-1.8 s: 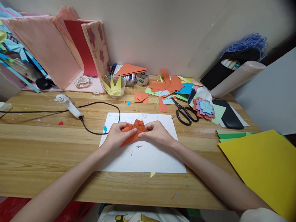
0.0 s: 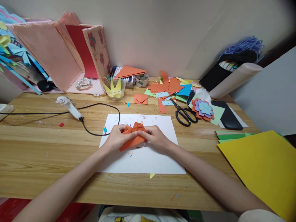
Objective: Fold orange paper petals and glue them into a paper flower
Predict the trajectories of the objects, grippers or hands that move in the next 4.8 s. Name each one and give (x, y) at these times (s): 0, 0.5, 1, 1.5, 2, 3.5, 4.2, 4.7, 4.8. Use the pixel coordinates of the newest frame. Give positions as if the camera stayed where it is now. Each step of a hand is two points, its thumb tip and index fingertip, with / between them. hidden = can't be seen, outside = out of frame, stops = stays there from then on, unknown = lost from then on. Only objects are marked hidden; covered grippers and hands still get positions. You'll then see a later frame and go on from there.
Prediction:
folded orange paper petal: (134, 136) (131, 134) (139, 139) (132, 126) (134, 126) (134, 136) (134, 131) (135, 133) (135, 134)
left hand: (140, 133)/(132, 138) (136, 130)/(131, 133) (139, 134)/(136, 131) (126, 119)/(125, 123) (133, 126)/(130, 127) (136, 129)/(131, 138) (135, 126)/(134, 133) (136, 128)/(135, 135) (137, 129)/(136, 136)
right hand: (139, 131)/(143, 140) (139, 130)/(144, 142) (143, 125)/(145, 133) (140, 136)/(135, 132) (143, 125)/(142, 126) (143, 132)/(135, 123) (139, 127)/(137, 132) (140, 128)/(138, 128) (140, 128)/(139, 129)

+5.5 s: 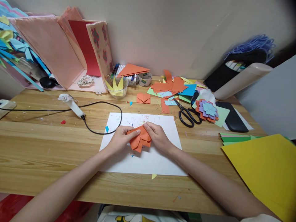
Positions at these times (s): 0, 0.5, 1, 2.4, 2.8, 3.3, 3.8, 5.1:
folded orange paper petal: (140, 138) (139, 135) (139, 135) (138, 128) (136, 121) outside (40, 111) (73, 114)
white hot glue gun: (71, 104) (71, 104) (71, 104) (71, 104) (71, 104) (71, 104) (72, 106) (96, 112)
left hand: (141, 131)/(134, 141) (140, 130)/(132, 139) (139, 131)/(131, 139) (140, 130)/(137, 127) (134, 123)/(133, 124) outside (32, 108)/(29, 114) (66, 112)/(68, 119)
right hand: (145, 125)/(149, 134) (142, 132)/(145, 138) (140, 136)/(144, 141) (144, 126)/(145, 129) (144, 125)/(147, 126) (106, 119)/(107, 120) (75, 114)/(76, 114) (94, 122)/(96, 122)

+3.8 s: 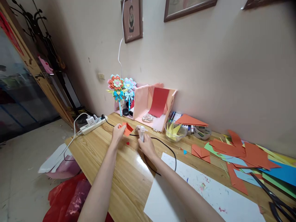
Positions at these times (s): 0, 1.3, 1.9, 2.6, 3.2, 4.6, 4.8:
folded orange paper petal: (127, 129) (140, 138) (142, 140) (146, 140) (147, 140) (145, 138) (145, 137)
white hot glue gun: (141, 133) (162, 147) (160, 149) (163, 147) stops
left hand: (125, 126)/(122, 129) (138, 135)/(136, 141) (140, 136)/(138, 142) (143, 137)/(140, 142) (143, 137)/(140, 142) (141, 135)/(138, 140) (140, 134)/(138, 140)
right hand: (141, 139)/(141, 139) (159, 155)/(158, 155) (157, 157)/(155, 160) (159, 155)/(157, 162) stops

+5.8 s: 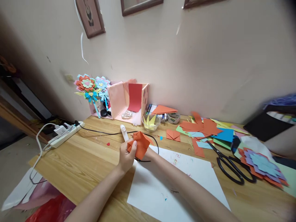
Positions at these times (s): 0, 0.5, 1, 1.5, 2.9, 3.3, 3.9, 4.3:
folded orange paper petal: (140, 145) (156, 157) (157, 160) (156, 160) (156, 147) (156, 149) (156, 151) (154, 153)
left hand: (136, 142)/(136, 151) (154, 149)/(152, 158) (155, 150)/(152, 161) (154, 149)/(150, 159) (156, 149)/(154, 152) (152, 146)/(150, 152) (152, 146)/(149, 153) (152, 146)/(148, 152)
right hand: (130, 139)/(128, 142) (163, 144)/(155, 152) (159, 150)/(157, 158) (157, 155)/(157, 159) (158, 150)/(155, 151) (156, 156)/(154, 151) (156, 158)/(153, 152) (157, 152)/(154, 152)

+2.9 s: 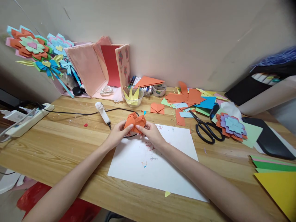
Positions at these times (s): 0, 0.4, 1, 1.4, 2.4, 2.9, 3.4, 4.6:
folded orange paper petal: (135, 123) (135, 125) (135, 126) (133, 129) (131, 126) (126, 120) (69, 108) (86, 109)
white hot glue gun: (102, 112) (102, 112) (102, 112) (102, 112) (102, 112) (102, 112) (102, 114) (113, 117)
left hand: (134, 125)/(133, 127) (129, 122)/(129, 128) (130, 122)/(128, 129) (130, 122)/(127, 129) (132, 134)/(137, 131) (119, 117)/(115, 118) (64, 109)/(56, 111) (80, 108)/(75, 106)
right hand: (136, 126)/(135, 126) (134, 132)/(134, 127) (134, 134)/(133, 128) (135, 128)/(133, 128) (141, 124)/(140, 120) (132, 119)/(134, 120) (97, 122)/(103, 115) (115, 126)/(114, 127)

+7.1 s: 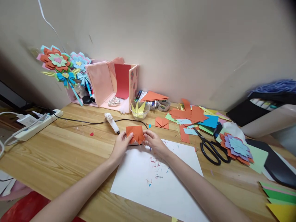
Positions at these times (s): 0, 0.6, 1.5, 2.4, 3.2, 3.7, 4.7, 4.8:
folded orange paper petal: (135, 134) (137, 136) (137, 141) (138, 138) (140, 137) (157, 121) stops
left hand: (134, 133)/(134, 132) (135, 134)/(136, 134) (142, 145)/(139, 137) (141, 141)/(138, 135) (129, 136)/(133, 123) (134, 137)/(137, 132) (146, 152)/(151, 154) (145, 152)/(151, 154)
right hand: (144, 135)/(140, 136) (141, 135)/(143, 138) (141, 135)/(141, 140) (145, 131)/(142, 140) (144, 135)/(144, 136) (159, 122)/(164, 119) (159, 104)/(157, 99) (159, 103)/(158, 98)

